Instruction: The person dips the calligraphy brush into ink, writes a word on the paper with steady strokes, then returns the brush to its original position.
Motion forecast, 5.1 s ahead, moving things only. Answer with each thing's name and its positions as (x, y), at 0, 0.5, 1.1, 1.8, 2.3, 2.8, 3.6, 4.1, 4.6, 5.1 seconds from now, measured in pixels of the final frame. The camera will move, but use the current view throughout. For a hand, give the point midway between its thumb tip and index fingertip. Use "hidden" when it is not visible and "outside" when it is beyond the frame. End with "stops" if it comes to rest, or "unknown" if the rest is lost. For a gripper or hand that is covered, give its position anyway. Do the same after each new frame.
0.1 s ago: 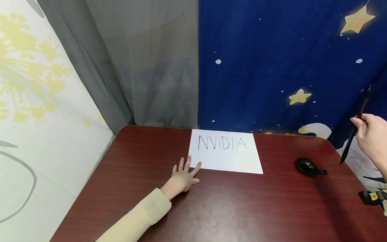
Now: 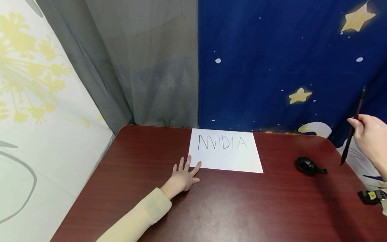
dark calligraphy brush: (354, 126) (342, 137) (333, 150) (325, 160) (326, 165) (325, 168) (323, 168) (321, 169) (322, 170) (324, 171)
right hand: (353, 119) (340, 127) (328, 137) (315, 147) (316, 153) (316, 156) (313, 158) (312, 159) unknown

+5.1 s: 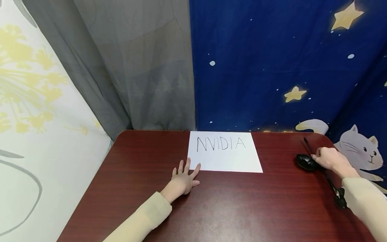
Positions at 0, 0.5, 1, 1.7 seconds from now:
right hand: (315, 158) (316, 157) (314, 152) (313, 144)

